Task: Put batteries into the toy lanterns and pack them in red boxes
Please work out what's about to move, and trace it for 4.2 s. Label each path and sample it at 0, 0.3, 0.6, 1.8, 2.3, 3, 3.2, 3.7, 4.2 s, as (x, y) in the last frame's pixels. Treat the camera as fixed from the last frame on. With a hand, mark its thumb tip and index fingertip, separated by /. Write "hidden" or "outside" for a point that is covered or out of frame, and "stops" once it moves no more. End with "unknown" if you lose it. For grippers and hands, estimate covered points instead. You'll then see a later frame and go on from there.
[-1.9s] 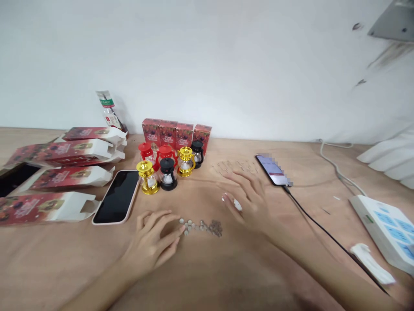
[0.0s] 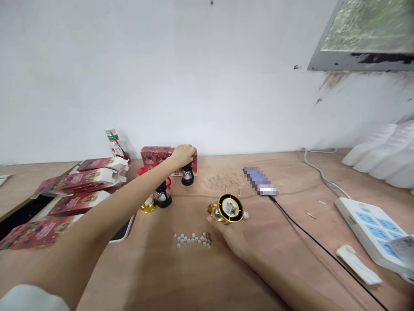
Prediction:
gold toy lantern: (226, 209) (212, 203) (201, 201) (204, 204) (201, 206) stops
silver button battery: (175, 235) (175, 235) (175, 235) (194, 200) (194, 202) (195, 204) hidden hidden hidden
left hand: (193, 157)/(193, 155) (192, 151)/(193, 149) (181, 213)/(182, 215) (192, 202)/(191, 208) (195, 203)/(196, 207) (195, 207)/(192, 212) (185, 201)/(184, 206) (179, 232)/(179, 235) (190, 230)/(187, 235)
right hand: (209, 217)/(211, 211) (199, 210)/(202, 202) (194, 202)/(195, 196) (196, 204)/(196, 202) (196, 207)/(195, 202) (197, 208)/(195, 201) stops

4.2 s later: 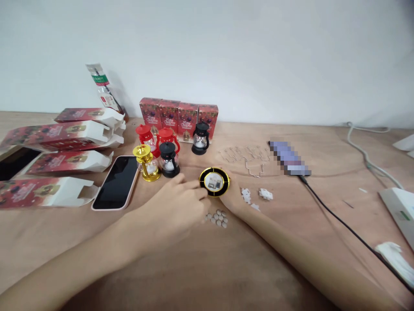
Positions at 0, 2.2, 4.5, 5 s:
gold toy lantern: (214, 182) (217, 181) (243, 151) (249, 137)
left hand: (202, 209)/(198, 214) (213, 178)/(209, 183) unknown
right hand: (210, 183)/(209, 176) (206, 180)/(207, 174) (221, 162)/(228, 153) (228, 150)/(233, 138)

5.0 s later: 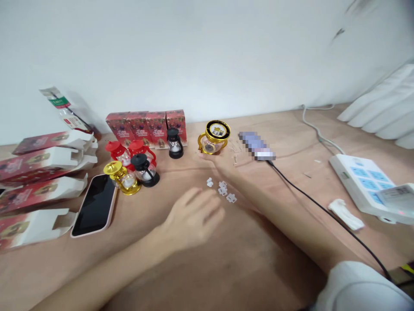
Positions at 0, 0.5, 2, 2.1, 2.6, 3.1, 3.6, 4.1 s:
gold toy lantern: (214, 138) (218, 133) (189, 179) (188, 179) (187, 181) (190, 182) (189, 185) (190, 187)
white battery cover: hidden hidden (183, 180) (182, 180) (182, 183) (185, 184) (184, 186) (185, 188)
left hand: (216, 214)/(218, 208) (225, 193)/(222, 188) (178, 173)/(185, 174) (178, 173)/(185, 175) (175, 176)/(185, 180) (185, 178)/(188, 182) (180, 180)/(185, 184) (177, 183)/(183, 186)
right hand: (197, 153)/(202, 140) (202, 146)/(207, 140) (178, 188)/(181, 175) (179, 188)/(181, 175) (181, 188)/(181, 177) (182, 184)/(181, 178) (183, 186)/(183, 181) (181, 188)/(183, 182)

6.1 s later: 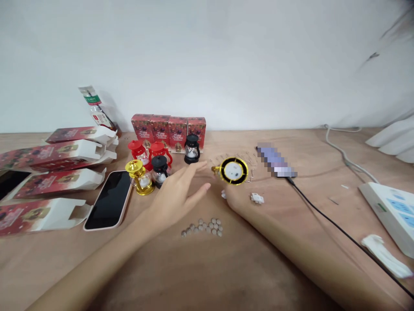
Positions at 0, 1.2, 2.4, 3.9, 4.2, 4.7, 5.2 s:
gold toy lantern: hidden (219, 174) (209, 191) (208, 193) (210, 190) (207, 187) (182, 200)
white battery cover: hidden (219, 173) (208, 190) (209, 193) (211, 190) (208, 186) (165, 202)
left hand: (206, 185)/(208, 170) (197, 182)/(201, 184) (197, 191)/(204, 197) (200, 197)/(210, 194) (204, 198)/(212, 191) (204, 199)/(211, 191) (179, 206)/(169, 184)

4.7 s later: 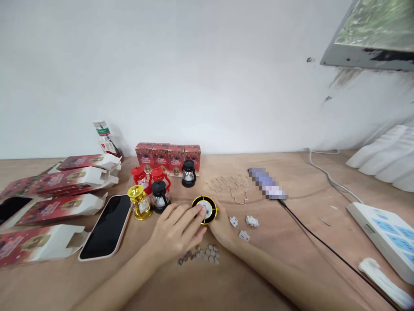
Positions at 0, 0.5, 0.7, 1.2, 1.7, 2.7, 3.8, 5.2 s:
gold toy lantern: (205, 210) (180, 224) (177, 231) (169, 226) (163, 221) (164, 220) (169, 226) (168, 229)
white battery cover: (206, 209) (165, 225) hidden hidden hidden hidden hidden hidden
left hand: (202, 222)/(207, 214) (179, 230)/(170, 208) (170, 226)/(168, 214) (161, 217)/(160, 218) (159, 220)/(156, 216) (160, 217)/(157, 214) (164, 222)/(163, 216) (162, 221)/(166, 220)
right hand: (200, 212)/(200, 207) (206, 225)/(197, 201) (226, 194)/(232, 187) (230, 198)/(233, 185) (198, 225)/(199, 201) (198, 237)/(182, 235) (200, 229)/(202, 198) (194, 243)/(190, 211)

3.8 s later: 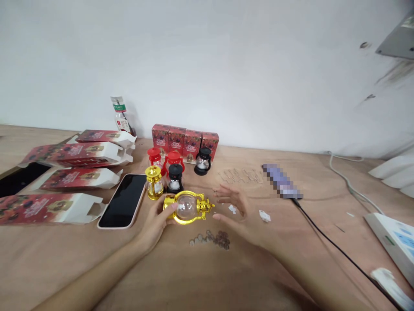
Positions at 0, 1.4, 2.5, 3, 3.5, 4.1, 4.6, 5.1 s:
gold toy lantern: (186, 207) (186, 210) (209, 192) stops
red cardboard box with white flaps: (45, 209) (45, 209) (45, 209) (45, 209) (61, 200) (170, 229) (172, 228) (172, 231)
left hand: (181, 203)/(178, 198) (179, 201)/(180, 201) (205, 202)/(207, 191) (102, 221)/(101, 195) (63, 218)/(61, 182) (174, 237)/(189, 233) (182, 252)/(185, 230) (193, 258)/(196, 249)
right hand: (216, 214)/(220, 184) (208, 226)/(208, 195) (218, 217)/(206, 205) (219, 236)/(208, 229) (211, 248)/(193, 244) (205, 233)/(211, 256) (203, 255)/(201, 233) (214, 245)/(209, 234)

